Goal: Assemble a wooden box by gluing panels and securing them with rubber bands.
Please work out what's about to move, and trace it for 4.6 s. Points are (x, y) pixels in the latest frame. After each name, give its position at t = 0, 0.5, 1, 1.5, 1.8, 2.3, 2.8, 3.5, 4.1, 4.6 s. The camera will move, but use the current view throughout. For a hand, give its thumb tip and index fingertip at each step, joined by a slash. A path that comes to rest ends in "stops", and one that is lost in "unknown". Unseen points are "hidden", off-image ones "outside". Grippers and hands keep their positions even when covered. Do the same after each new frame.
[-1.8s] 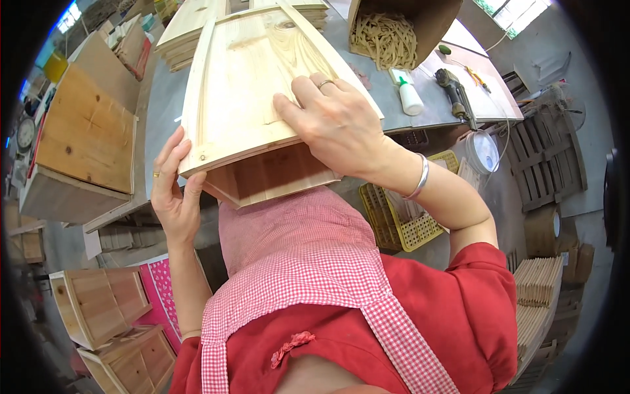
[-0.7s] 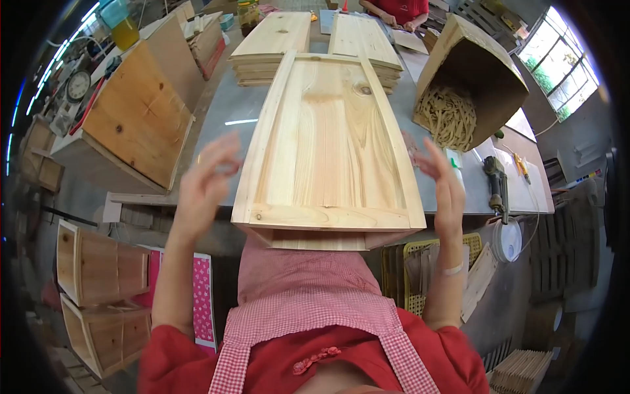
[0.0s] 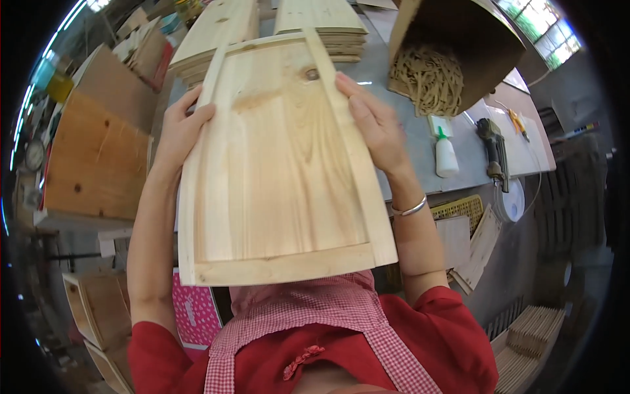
pale wooden box: (283, 167) (279, 170) (281, 167) (284, 151) (277, 175) (277, 175) (277, 175) (277, 175) (270, 138) (278, 133)
tan rubber band: hidden hidden (441, 62) (414, 68) (230, 268) (270, 268) (289, 178) (293, 176) (273, 189) (276, 104)
left hand: (213, 107)/(212, 86) (212, 109)/(207, 91) (215, 104)/(212, 86) (216, 102)/(192, 74) (213, 274)/(184, 248) (185, 302)/(172, 310) (226, 272)/(226, 267) (235, 249)/(228, 236) (379, 236)/(400, 206) (383, 238)/(400, 213)
right hand: (355, 102)/(345, 84) (421, 95)/(427, 97) (445, 63)/(449, 69) (409, 65)/(415, 67) (266, 277)/(271, 271) (403, 263)/(431, 251) (397, 231)/(397, 231) (360, 187)/(358, 171) (379, 178)/(377, 168) (348, 77)/(353, 78)

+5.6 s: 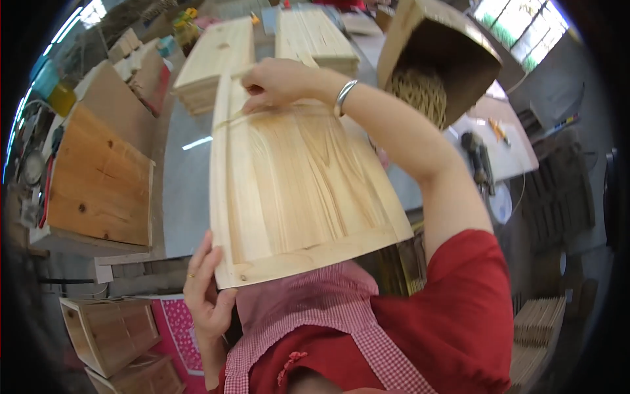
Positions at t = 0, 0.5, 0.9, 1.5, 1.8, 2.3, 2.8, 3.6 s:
tan rubber band: (266, 110) (279, 122) (279, 122) (279, 122) (279, 122) (279, 122) (279, 122) hidden
tan rubber band: hidden hidden hidden (407, 83) (408, 83) (356, 90) (303, 287) (292, 205)
left hand: (240, 286)/(221, 251) (219, 295)/(201, 262) (217, 296)/(196, 261) (220, 288)/(200, 254) (219, 284)/(198, 253) (233, 294)/(200, 244) (292, 311)/(291, 294) (238, 291)/(242, 278)
right hand: (249, 96)/(259, 86) (399, 113)/(402, 113) (400, 108)/(403, 108) (407, 76)/(410, 79) (413, 75)/(414, 76) (363, 74)/(366, 75) (336, 281)/(349, 265) (390, 243)/(394, 243)

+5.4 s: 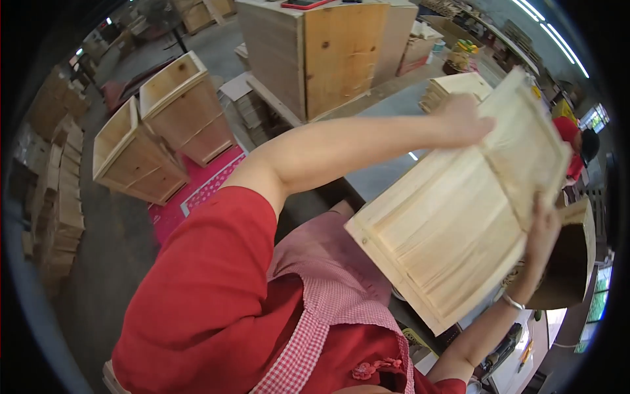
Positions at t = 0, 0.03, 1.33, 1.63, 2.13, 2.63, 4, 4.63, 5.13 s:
pale wooden box: (468, 202) (471, 203) (506, 184) (484, 158) (562, 252) (551, 250) (487, 143) (479, 149) (480, 166)
tan rubber band: (504, 187) (511, 189) (453, 207) (422, 189) (421, 193) (499, 235) (462, 116) (448, 176) (454, 188)
pink rag: (484, 271) (484, 271) (484, 271) (484, 271) (484, 271) (484, 271) hidden (496, 242) (486, 283)
left hand: (483, 128)/(463, 123) (494, 125)/(471, 120) (430, 125)/(420, 127) (559, 131)/(564, 95) (577, 208)/(571, 198) (583, 219)/(575, 202) outside (522, 36)/(523, 42) unknown
right hand: (533, 195)/(526, 203) (544, 199)/(538, 203) (502, 230)/(515, 220) (495, 217)/(478, 217) (501, 205)/(491, 210) (471, 264)/(473, 264) (492, 181)/(487, 174) (493, 238)/(490, 240) unknown

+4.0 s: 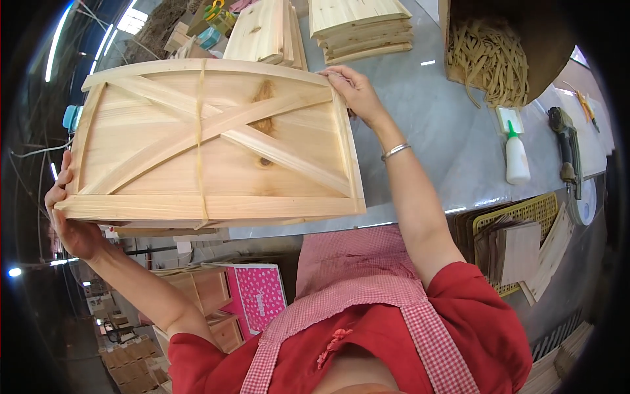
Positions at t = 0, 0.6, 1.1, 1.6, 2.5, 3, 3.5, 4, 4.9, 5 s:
pale wooden box: (217, 143) (216, 168) (250, 155) (281, 145) (308, 120) (296, 125) (279, 114) (254, 91) (228, 94) (225, 96)
tan rubber band: (201, 143) (247, 215) (274, 196) (297, 180) (295, 170) (326, 141) (292, 187) (227, 160) hidden hidden
pink rag: hidden (422, 95) (458, 159) (458, 159) (458, 159) (458, 159) hidden hidden hidden hidden
left hand: (57, 212)/(63, 188) (50, 197)/(60, 155) unknown
right hand: (332, 72)/(323, 74) (418, 92)/(421, 94) unknown

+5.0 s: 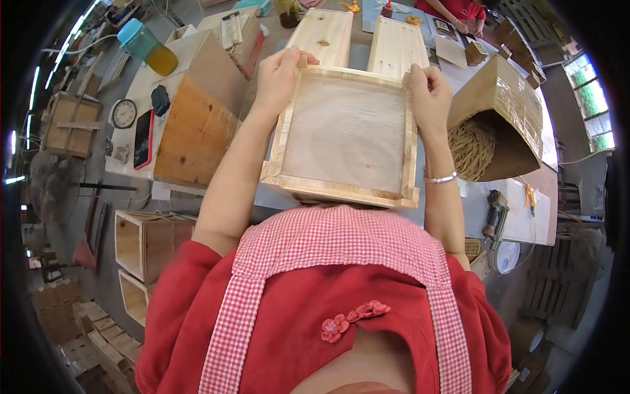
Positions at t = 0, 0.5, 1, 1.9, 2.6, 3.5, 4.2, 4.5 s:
pale wooden box: (345, 136) (350, 140) (328, 119) (313, 137) (312, 132) (313, 133) (318, 140) (317, 141)
left hand: (297, 51)/(314, 65) (301, 51)/(321, 67) (230, 99)/(251, 96) (249, 58)/(266, 66) (228, 73)/(248, 79) (241, 59)/(260, 61) (252, 61)/(272, 72) (252, 64)/(274, 75)
right hand: (410, 68)/(410, 81) (416, 69)/(414, 80) (415, 83)/(411, 93) (365, 53)/(368, 71) (394, 68)/(387, 76) (377, 58)/(379, 76) (372, 57)/(373, 72) (374, 64)/(374, 79)

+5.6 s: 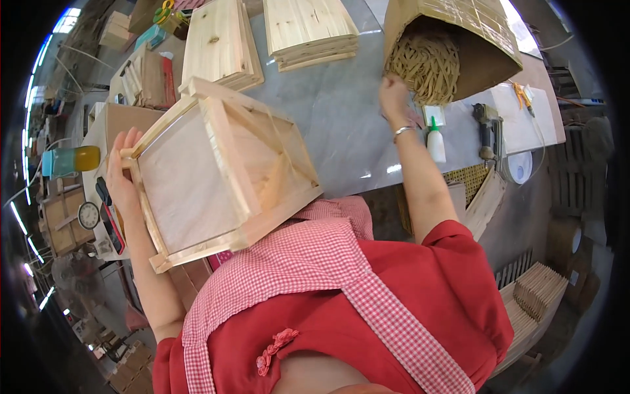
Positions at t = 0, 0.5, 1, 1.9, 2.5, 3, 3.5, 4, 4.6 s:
pale wooden box: (222, 172) (216, 176) (185, 189) (185, 189) (185, 189) (185, 189) (194, 184) (214, 169) (213, 168)
tan rubber band: hidden hidden (144, 127) (151, 183) (191, 262) (130, 142) (145, 136) (165, 110) (172, 103)
left hand: (112, 150)/(125, 132) (119, 141)/(126, 126) (121, 180)/(74, 160) (149, 222)/(138, 219) (185, 255)/(168, 262) (143, 230)/(136, 201) (146, 200)/(138, 170) (123, 138)/(136, 135) (126, 138)/(141, 137)
right hand: (382, 78)/(384, 80) (417, 75)/(423, 80) (194, 141)/(192, 134) (252, 160)/(294, 111) (279, 221)/(305, 216) (277, 140)/(273, 113) (239, 125)/(235, 88) (215, 53)/(225, 62) (226, 52)/(239, 72)

